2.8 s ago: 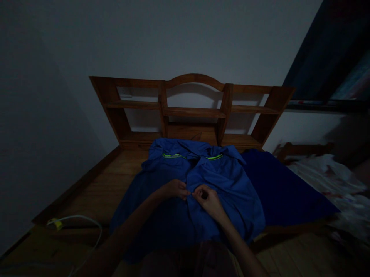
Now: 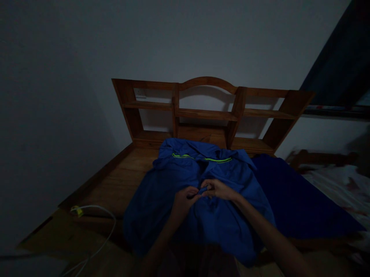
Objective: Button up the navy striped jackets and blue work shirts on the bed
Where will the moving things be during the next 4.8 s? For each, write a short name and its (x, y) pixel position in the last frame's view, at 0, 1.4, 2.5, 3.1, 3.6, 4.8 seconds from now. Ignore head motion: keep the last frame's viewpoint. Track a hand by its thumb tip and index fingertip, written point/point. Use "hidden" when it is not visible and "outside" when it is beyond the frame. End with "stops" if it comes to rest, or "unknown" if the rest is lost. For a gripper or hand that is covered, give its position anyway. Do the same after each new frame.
left hand: (200, 195)/(199, 193) (199, 200)/(198, 195) (197, 187)/(197, 186) (198, 186)/(198, 188) (199, 190)/(198, 193) (202, 189)/(202, 190)
right hand: (204, 196)/(202, 190) (214, 179)/(211, 178) (203, 192)/(200, 191) (204, 192)/(203, 189) (204, 191)/(205, 193) (207, 189)/(206, 192)

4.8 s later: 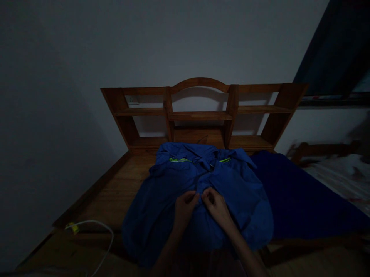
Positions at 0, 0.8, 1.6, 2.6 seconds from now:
right hand: (205, 194)/(204, 197) (206, 197)/(204, 199) (204, 198)/(199, 191) (202, 201)/(199, 193)

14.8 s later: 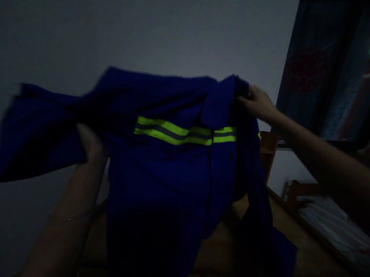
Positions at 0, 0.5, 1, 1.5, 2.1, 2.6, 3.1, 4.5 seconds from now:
navy jacket with reflective stripes: (179, 173) (187, 198) (194, 217) (195, 219) (191, 217) (195, 217) (197, 221) (197, 230)
right hand: (240, 97)/(240, 94) (223, 181)/(221, 175) (207, 215)/(206, 206) (220, 233)/(216, 233) (211, 197)/(211, 187) (207, 213)/(205, 209) stops

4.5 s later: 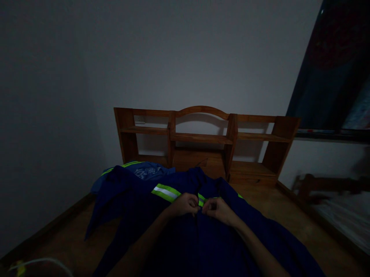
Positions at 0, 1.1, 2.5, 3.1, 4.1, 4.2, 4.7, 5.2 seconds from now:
navy jacket with reflective stripes: (194, 235) (197, 243) (199, 246) (199, 247) (200, 247) (200, 246) (199, 244) (197, 241)
left hand: (200, 211)/(198, 209) (200, 211)/(200, 210) (201, 209)/(199, 209) (203, 211)/(200, 210) (203, 213)/(201, 212) (203, 213)/(201, 212) (203, 204)/(200, 203) (197, 186)/(195, 188)
right hand: (205, 213)/(204, 212) (203, 213)/(202, 202) (203, 213)/(205, 206) (204, 216)/(205, 207) (203, 217)/(205, 208) (202, 217)/(205, 209) (206, 209)/(207, 202) (201, 225)/(199, 210)

